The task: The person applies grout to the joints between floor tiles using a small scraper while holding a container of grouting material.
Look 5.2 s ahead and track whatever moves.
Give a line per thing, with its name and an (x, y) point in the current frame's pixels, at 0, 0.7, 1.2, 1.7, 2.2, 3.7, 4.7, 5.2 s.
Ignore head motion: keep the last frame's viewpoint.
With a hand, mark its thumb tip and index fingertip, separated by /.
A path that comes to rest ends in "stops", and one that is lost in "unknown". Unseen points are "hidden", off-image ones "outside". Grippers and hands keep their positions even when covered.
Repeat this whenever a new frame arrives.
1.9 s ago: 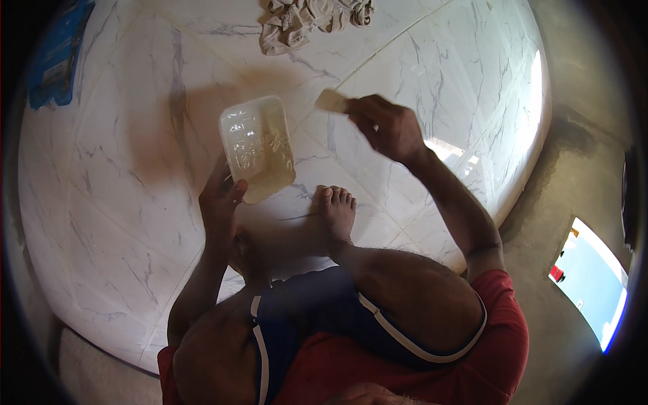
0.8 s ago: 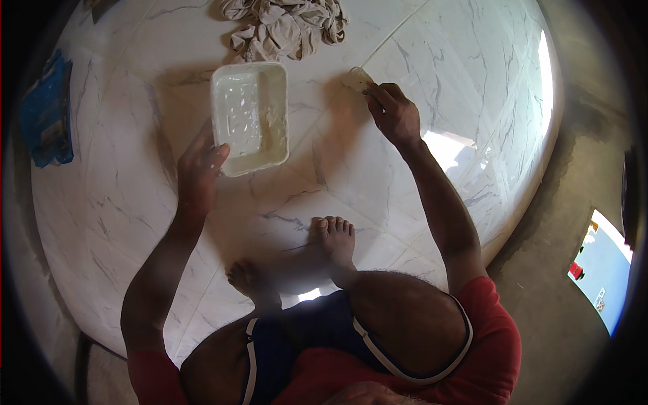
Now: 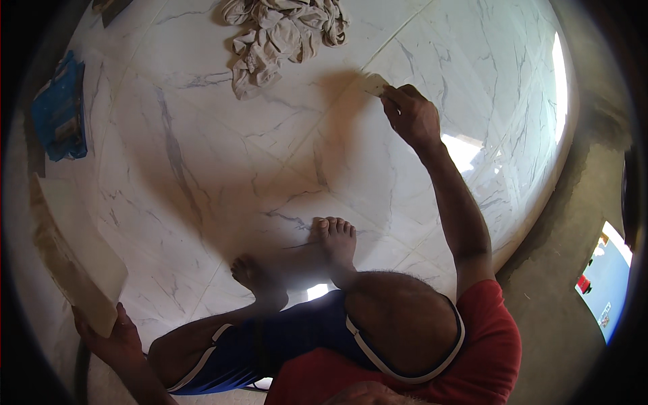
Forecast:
white plastic grout tub: (79, 253) (65, 257) (56, 254) (56, 262) (55, 261) (62, 259) stops
small grout scraper: (377, 85) (358, 68) (378, 67) (359, 93) (353, 98) (392, 62) (390, 43) (395, 42)
left hand: (84, 308)/(82, 287) (91, 310)/(71, 293) (73, 308)/(67, 293) (71, 313)/(65, 297) (70, 312)/(65, 296) (70, 306)/(68, 295) (82, 308)/(67, 296) (76, 311)/(71, 296)
right hand: (384, 99)/(385, 88) (370, 83)/(370, 72) (389, 81)/(389, 71) (369, 109)/(370, 100) (361, 116)/(363, 105) (401, 73)/(401, 64) (404, 58)/(401, 48) (406, 57)/(404, 49)

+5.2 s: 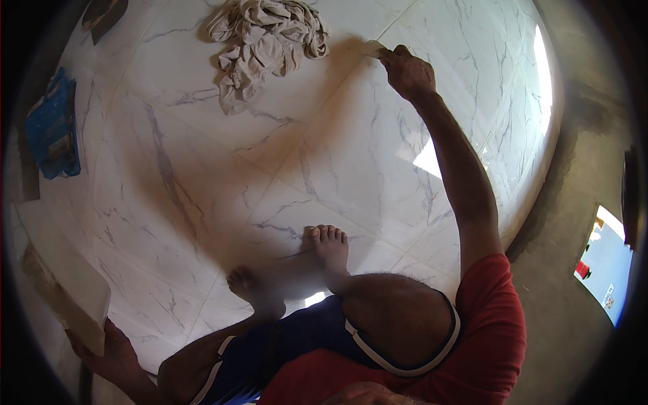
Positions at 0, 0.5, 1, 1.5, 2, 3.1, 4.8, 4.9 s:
white plastic grout tub: (65, 275) (65, 273) (65, 278) (67, 274) (66, 277) (303, 133) (299, 136) (299, 137)
small grout scraper: (375, 50) (381, 51) (382, 49) (382, 52) (386, 55) (324, 120) (391, 51) (391, 49)
left hand: (77, 327)/(71, 313) (76, 324)/(72, 309) (77, 328)/(72, 313) (77, 326)/(73, 310) (78, 329)/(74, 313) (286, 165)/(264, 129) (291, 169)/(266, 145) (292, 170)/(267, 146)
right hand: (386, 63)/(384, 56) (393, 66)/(387, 53) (392, 59)/(387, 53) (396, 64)/(388, 54) (397, 66)/(389, 58) (347, 141)/(339, 134) (404, 64)/(402, 54) (402, 61)/(400, 51)

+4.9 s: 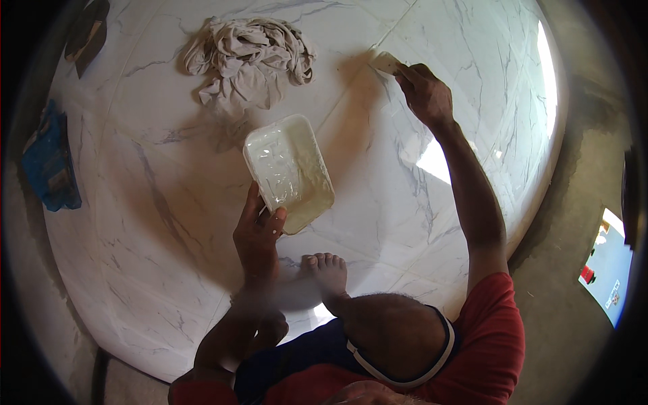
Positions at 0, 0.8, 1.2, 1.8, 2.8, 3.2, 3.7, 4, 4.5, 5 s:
white plastic grout tub: (290, 173) (305, 181) (314, 187) (310, 189) (216, 281) (213, 282) (238, 272) (243, 256) (174, 214) (145, 208)
small grout scraper: (387, 64) (396, 64) (396, 56) (391, 44) (384, 141) (296, 281) (233, 274) (243, 263) (156, 193) (163, 120)
left hand: (283, 211)/(258, 183) (297, 221)/(270, 190) (304, 225)/(278, 193) (302, 230)/(277, 198) (205, 314)/(188, 274) (209, 311)/(197, 282) (235, 305)/(233, 275) (247, 288)/(243, 260) (181, 246)/(173, 220) (148, 235)/(144, 218)
right hand: (400, 77)/(397, 65) (407, 75)/(405, 64) (406, 67)/(403, 57) (403, 56)/(401, 50) (395, 149)/(398, 146) (302, 287)/(305, 271) (262, 288)/(253, 277) (267, 276)/(264, 264) (164, 188)/(180, 190) (179, 109)/(160, 111)

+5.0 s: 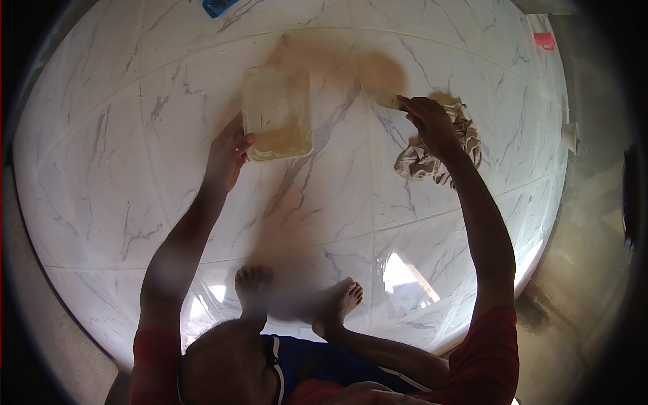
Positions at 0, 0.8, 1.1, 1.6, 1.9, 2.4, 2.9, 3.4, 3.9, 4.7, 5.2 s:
white plastic grout tub: (277, 113) (278, 111) (278, 110) (295, 119) (296, 107) (260, 41) (206, 48) (217, 42) stops
small grout scraper: (390, 101) (374, 109) (396, 116) (314, 122) (318, 101) (368, 56) (363, 45) (368, 34) (375, 57) (368, 54) (377, 52)
left hand: (257, 138)/(251, 114) (254, 136)/(254, 114) (256, 139)/(252, 115) (271, 144)/(276, 121) (263, 128)/(274, 108) (229, 59)/(235, 53) (165, 75)/(185, 75) (175, 72)/(197, 69) (190, 76)/(204, 64) (185, 78)/(198, 69) (188, 79)/(198, 66)
right hand: (409, 117)/(401, 99) (407, 121)/(386, 106) (417, 136)/(404, 117) (331, 137)/(322, 120) (347, 132)/(334, 109) (369, 78)/(373, 61) (366, 66)/(370, 50) (367, 48)/(375, 44) (379, 67)/(384, 66) (401, 63)/(378, 48) (405, 65)/(383, 51)

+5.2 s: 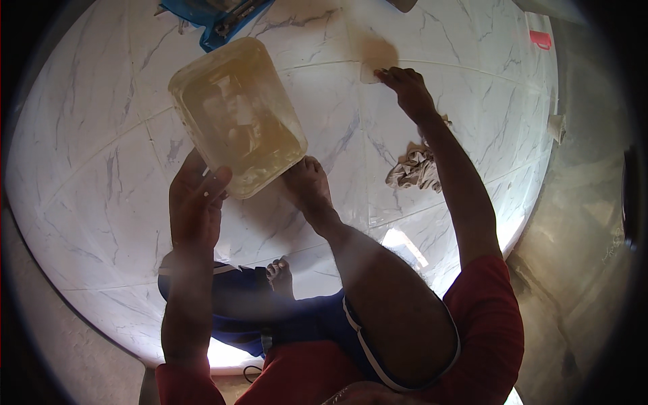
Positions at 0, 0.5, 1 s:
white plastic grout tub: (238, 117) (252, 124) (261, 123)
small grout scraper: (371, 74) (379, 92) (365, 95)
left hand: (225, 171)/(219, 137) (239, 175)/(231, 139) (249, 173)/(242, 137)
right hand: (396, 87)/(376, 73) (404, 102)/(385, 89) (395, 108)/(376, 96)

